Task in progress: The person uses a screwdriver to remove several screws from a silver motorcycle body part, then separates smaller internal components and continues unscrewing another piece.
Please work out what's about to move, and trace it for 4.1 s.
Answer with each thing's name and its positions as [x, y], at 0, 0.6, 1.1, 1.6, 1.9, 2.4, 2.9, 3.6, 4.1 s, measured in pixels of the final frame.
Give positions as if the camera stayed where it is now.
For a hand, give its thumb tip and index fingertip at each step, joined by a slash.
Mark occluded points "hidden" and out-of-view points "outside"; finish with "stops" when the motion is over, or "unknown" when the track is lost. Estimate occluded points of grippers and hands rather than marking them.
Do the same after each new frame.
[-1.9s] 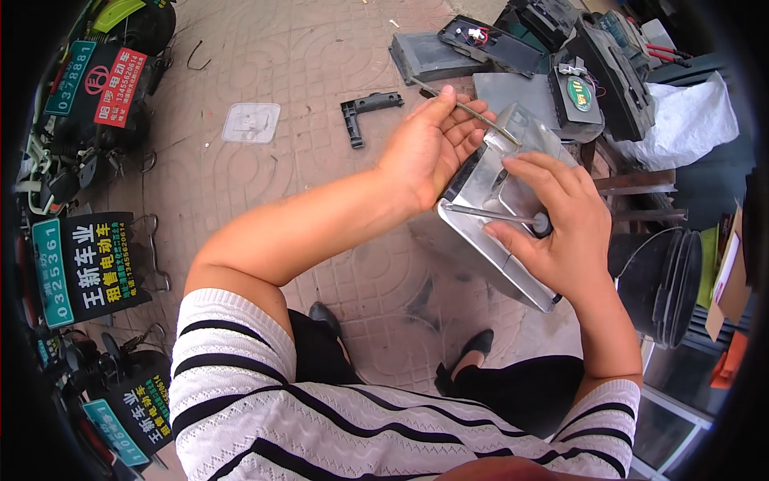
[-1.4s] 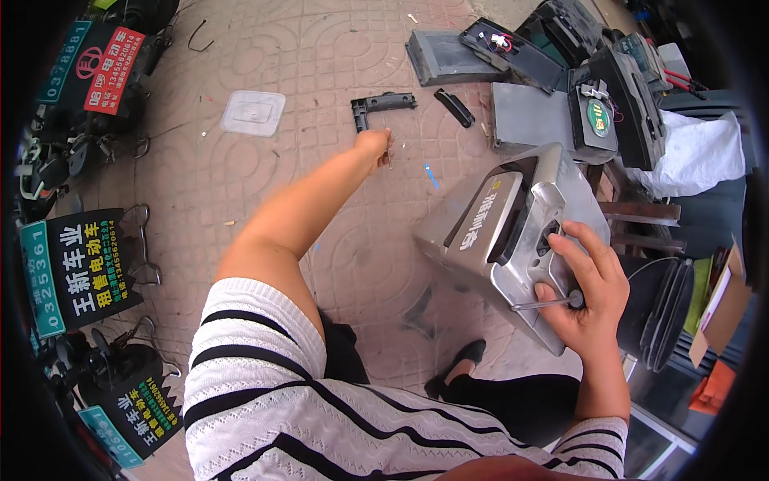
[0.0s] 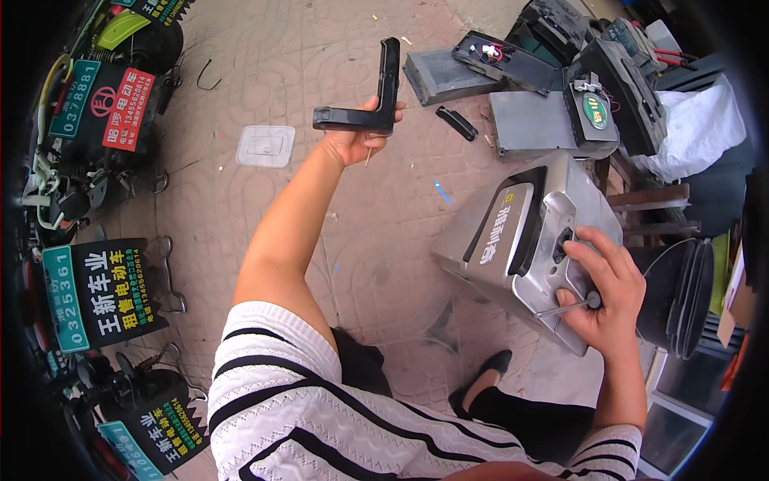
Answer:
black L-shaped plastic handle bracket: [384, 101] [469, 95] [492, 125] [493, 125] [495, 125] [488, 134] [483, 122] [493, 113] [587, 59]
silver battery case: [531, 240] [550, 264] [550, 271] [552, 269] [553, 268] [555, 266] [553, 266] [557, 264] [561, 241]
green-handled screwdriver: [582, 304] [601, 324] [605, 340] [604, 343] [603, 340] [603, 340] [602, 341] [584, 322] [532, 280]
thin metal rod: [370, 149] [423, 148] [453, 146] [459, 138] [463, 130] [466, 117] [459, 116] [456, 92] [547, 34]
left hand: [374, 95]/[399, 106] [476, 116]/[466, 111] [475, 107]/[487, 133] [478, 109]/[488, 133] [477, 115]/[488, 131] [468, 133]/[487, 125] [460, 109]/[474, 127] [482, 137]/[479, 92] [571, 54]/[570, 48]
right hand: [565, 295]/[576, 251] [580, 313]/[598, 280] [589, 321]/[609, 294] [590, 323]/[609, 297] [588, 321]/[608, 295] [588, 322]/[608, 297] [586, 322]/[607, 296] [572, 304]/[588, 279] [531, 274]/[543, 238]

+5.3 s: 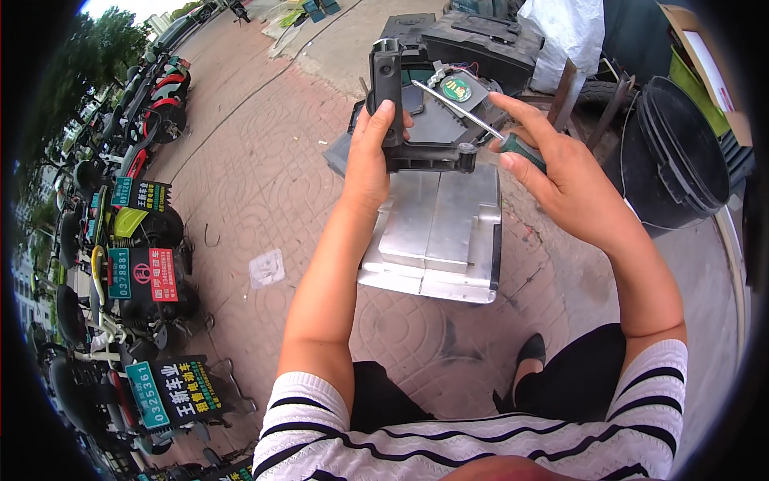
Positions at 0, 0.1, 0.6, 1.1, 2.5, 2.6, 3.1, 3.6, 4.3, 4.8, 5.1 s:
green-handled screwdriver: [502, 139] [507, 130] [494, 113] [487, 115] [504, 122] [507, 125] [508, 119] [510, 121] [511, 108] [499, 121] [500, 109]
left hand: [387, 107]/[400, 103] [389, 106]/[400, 104] [393, 107]/[396, 105] [397, 108]/[402, 108] [420, 119]/[394, 80] [420, 120]/[395, 81] [421, 117]/[396, 80] [418, 111]/[398, 80] [417, 107]/[399, 79] [410, 108]/[394, 85] [410, 106]/[396, 83]
right hand: [515, 158]/[504, 117] [521, 153]/[513, 114] [512, 137]/[505, 104] [506, 136]/[499, 106] [536, 125]/[513, 119] [539, 121]/[512, 126] [523, 139]/[510, 103] [519, 141]/[503, 107] [525, 130]/[523, 101] [523, 127]/[503, 138] [519, 132]/[512, 96]

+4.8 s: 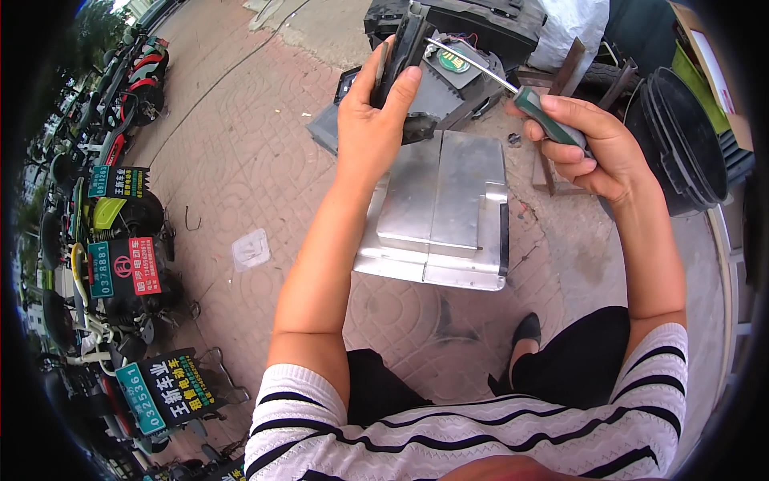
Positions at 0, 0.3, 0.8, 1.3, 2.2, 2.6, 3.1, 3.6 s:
green-handled screwdriver: [519, 94] [522, 81] [525, 90] [519, 86] [522, 74] [516, 48] [510, 50] [503, 56]
thin metal rod: hidden [381, 58] [382, 61] [377, 58] [375, 60] [370, 62] [364, 63] [357, 52]
left hand: [417, 74]/[396, 49] [417, 71]/[398, 46] [414, 74]/[396, 46] [411, 69]/[391, 46] [408, 66]/[393, 45] [402, 65]/[391, 48] [390, 64]/[390, 52] [374, 60]/[386, 52]
right hand: [547, 103]/[521, 113] [541, 108]/[536, 68] [544, 108]/[532, 88] [565, 85]/[531, 88] [549, 101]/[539, 78] [570, 69]/[570, 50] [556, 74]/[554, 61] [551, 82]/[548, 68]

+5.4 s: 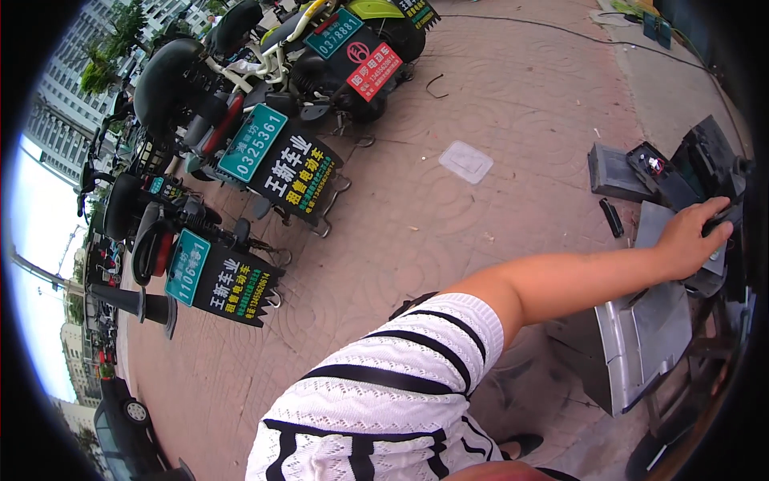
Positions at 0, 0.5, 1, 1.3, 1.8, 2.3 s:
black L-shaped plastic handle bracket: [721, 221] [720, 219] [732, 221] [716, 220] [702, 208] [703, 212]
left hand: [723, 230]/[718, 199] [721, 230]/[716, 198] [731, 235]/[728, 208] [719, 205]/[717, 203] [704, 179]/[702, 209] [704, 180]/[703, 219]

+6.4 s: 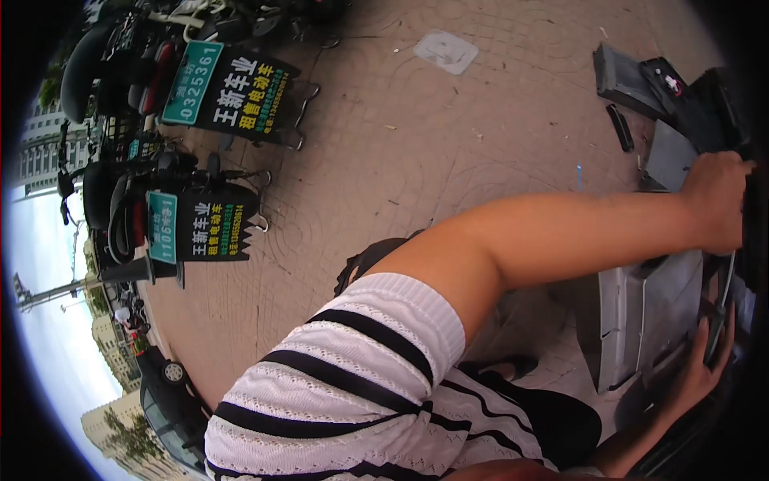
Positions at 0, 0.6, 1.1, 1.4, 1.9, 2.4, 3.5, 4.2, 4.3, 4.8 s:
green-handled screwdriver: [720, 308] [704, 364] [706, 378] [704, 371] [706, 374] [710, 373] [704, 347] [708, 353] [707, 354] [723, 330]
right hand: [712, 325]/[728, 305] [694, 383]/[703, 363] [705, 404]/[707, 369] [693, 390]/[696, 365] [691, 389]/[700, 375] [694, 389]/[707, 379] [696, 375]/[694, 368] [698, 408]/[706, 384] unknown

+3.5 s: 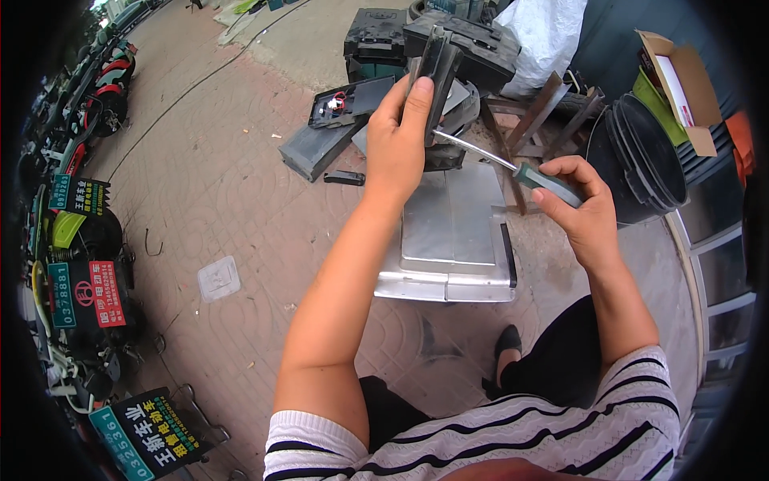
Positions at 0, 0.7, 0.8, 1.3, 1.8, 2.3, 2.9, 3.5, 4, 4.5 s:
black L-shaped plastic handle bracket: [436, 89] [434, 98] [434, 99] [396, 98] [376, 83] [376, 72] [378, 78] [383, 77] [379, 74] [378, 74]
green-handled screwdriver: [518, 171] [519, 170] [521, 170] [495, 156] [483, 123] [483, 114] stops
thin metal rod: hidden hidden [401, 69] [356, 72] hidden hidden hidden hidden hidden hidden
right hand: [540, 182]/[536, 182] [570, 177]/[553, 165] [586, 163]/[552, 166] [534, 189]/[548, 162] [531, 128]/[538, 111] [526, 119]/[525, 108] [531, 111]/[522, 108] [533, 109]/[525, 103] [536, 108]/[527, 107] [536, 110]/[525, 111]

